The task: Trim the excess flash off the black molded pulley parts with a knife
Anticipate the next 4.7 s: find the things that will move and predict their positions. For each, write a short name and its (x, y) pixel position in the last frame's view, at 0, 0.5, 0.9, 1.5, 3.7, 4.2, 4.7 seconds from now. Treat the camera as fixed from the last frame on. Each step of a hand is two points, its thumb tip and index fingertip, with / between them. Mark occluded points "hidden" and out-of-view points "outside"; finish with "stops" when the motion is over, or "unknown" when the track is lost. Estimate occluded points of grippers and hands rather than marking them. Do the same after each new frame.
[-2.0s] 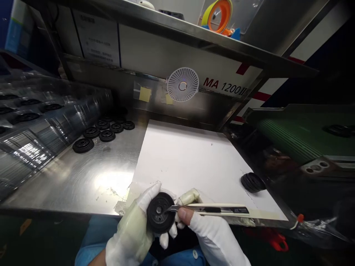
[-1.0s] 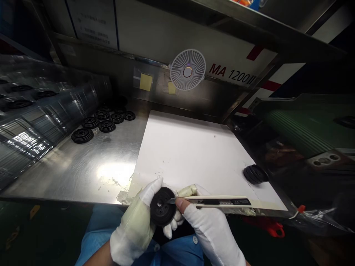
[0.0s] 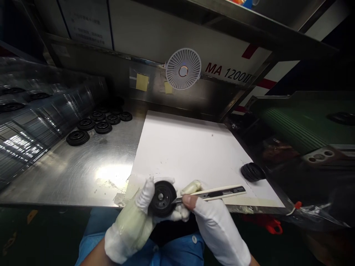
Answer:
cream-handled utility knife: (210, 194) (202, 199) (207, 201) (204, 196) (260, 220) (285, 189) (245, 166)
black molded pulley: (163, 198) (163, 196) (162, 197) (164, 205) hidden hidden (68, 151)
black molded pulley: (254, 170) (254, 170) (254, 170) (254, 170) (254, 170) (254, 170) (227, 171)
left hand: (155, 180)/(174, 185) (172, 197)/(172, 188) (170, 194)/(172, 189) (176, 206)/(180, 205) unknown
right hand: (186, 192)/(187, 209) (181, 192)/(186, 201) (185, 195)/(188, 204) (182, 200)/(185, 206) (222, 202)/(211, 196) (277, 173)/(285, 161) (236, 168)/(231, 159)

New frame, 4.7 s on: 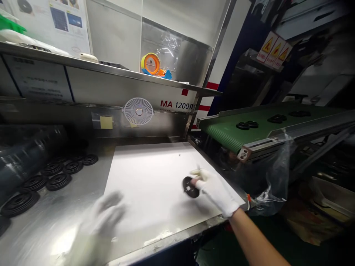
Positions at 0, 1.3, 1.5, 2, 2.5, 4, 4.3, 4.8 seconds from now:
cream-handled utility knife: (201, 177) (126, 222) (125, 222) (127, 221) (130, 217) (126, 223) (123, 228) (119, 234)
black molded pulley: (191, 187) (116, 209) (117, 209) (114, 214) stops
left hand: (122, 202)/(123, 190) (111, 191)/(110, 186) (112, 195)/(113, 183) (112, 192)/(113, 189) (111, 197)/(115, 189) (113, 195)/(116, 189) (112, 199)/(116, 187) (111, 198)/(110, 191)
right hand: (195, 181)/(191, 175) (129, 223)/(128, 231) (128, 223)/(128, 232) (129, 224)/(128, 230) (133, 221)/(131, 227) (130, 225)/(127, 231) (128, 227)/(126, 238) (125, 234)/(124, 244)

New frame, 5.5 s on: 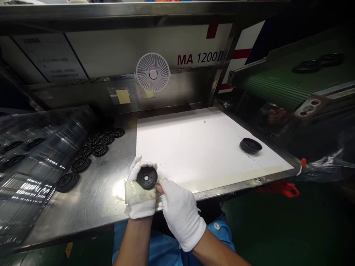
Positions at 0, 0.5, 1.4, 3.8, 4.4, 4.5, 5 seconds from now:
cream-handled utility knife: (158, 185) (157, 187) (153, 192) (245, 139) (171, 176) (168, 176) (163, 179)
black molded pulley: (147, 177) (146, 178) (143, 178) (88, 169) stops
black molded pulley: (251, 145) (251, 145) (251, 145) (231, 149) (148, 178) (148, 178) (151, 175)
left hand: (143, 166)/(140, 157) (140, 165)/(141, 158) (133, 167)/(133, 161) (143, 157)/(140, 149) (147, 168)/(147, 159) (147, 167)/(147, 160) (147, 161)/(147, 158)
right hand: (162, 188)/(161, 194) (162, 188)/(162, 195) (158, 193)/(158, 200) (242, 144)/(237, 147) (176, 177)/(178, 185) (172, 177)/(173, 184) (165, 181)/(168, 186)

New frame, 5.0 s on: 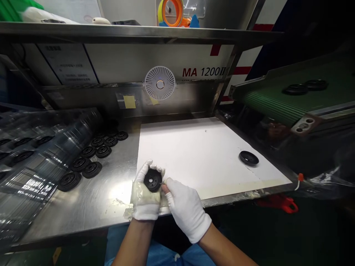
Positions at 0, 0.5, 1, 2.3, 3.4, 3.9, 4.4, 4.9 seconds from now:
cream-handled utility knife: (164, 184) (164, 184) (156, 191) (156, 193) (162, 190) (165, 188) (159, 192) (160, 192)
left hand: (150, 165)/(150, 163) (150, 170)/(152, 159) (145, 166)/(143, 158) (146, 166)/(143, 160) (147, 166)/(147, 161) (147, 169)/(150, 160) (147, 168)/(148, 159) (144, 166)/(145, 163)
right hand: (165, 186)/(167, 192) (166, 187)/(168, 193) (159, 193)/(160, 198) (159, 195)/(159, 202) (165, 192)/(165, 198) (167, 192)/(166, 195) (163, 195)/(161, 201) (163, 196)/(162, 202)

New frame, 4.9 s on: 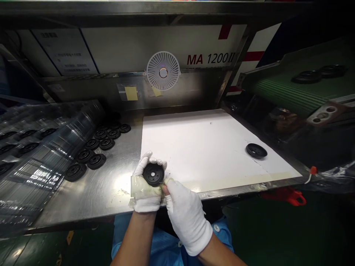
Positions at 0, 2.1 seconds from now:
cream-handled utility knife: (164, 184) outside
black molded pulley: (153, 174) (103, 242)
left hand: (148, 158)/(149, 155) (76, 211)/(85, 194)
right hand: (167, 187)/(167, 194) (250, 237)/(230, 215)

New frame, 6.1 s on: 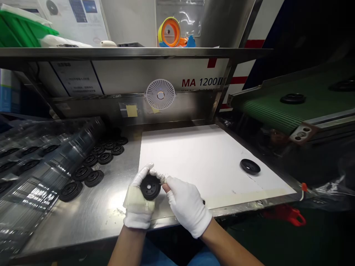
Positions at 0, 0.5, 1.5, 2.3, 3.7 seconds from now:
cream-handled utility knife: (165, 185) (164, 185) (161, 185) (163, 186) (160, 191)
left hand: (155, 175)/(151, 165) (150, 171)/(149, 165) (145, 168)/(143, 164) (145, 170)/(144, 166) (145, 170)/(147, 166)
right hand: (165, 184)/(168, 190) (166, 187)/(167, 194) (163, 188)/(163, 193) (164, 191)/(163, 196) (163, 193)/(162, 199)

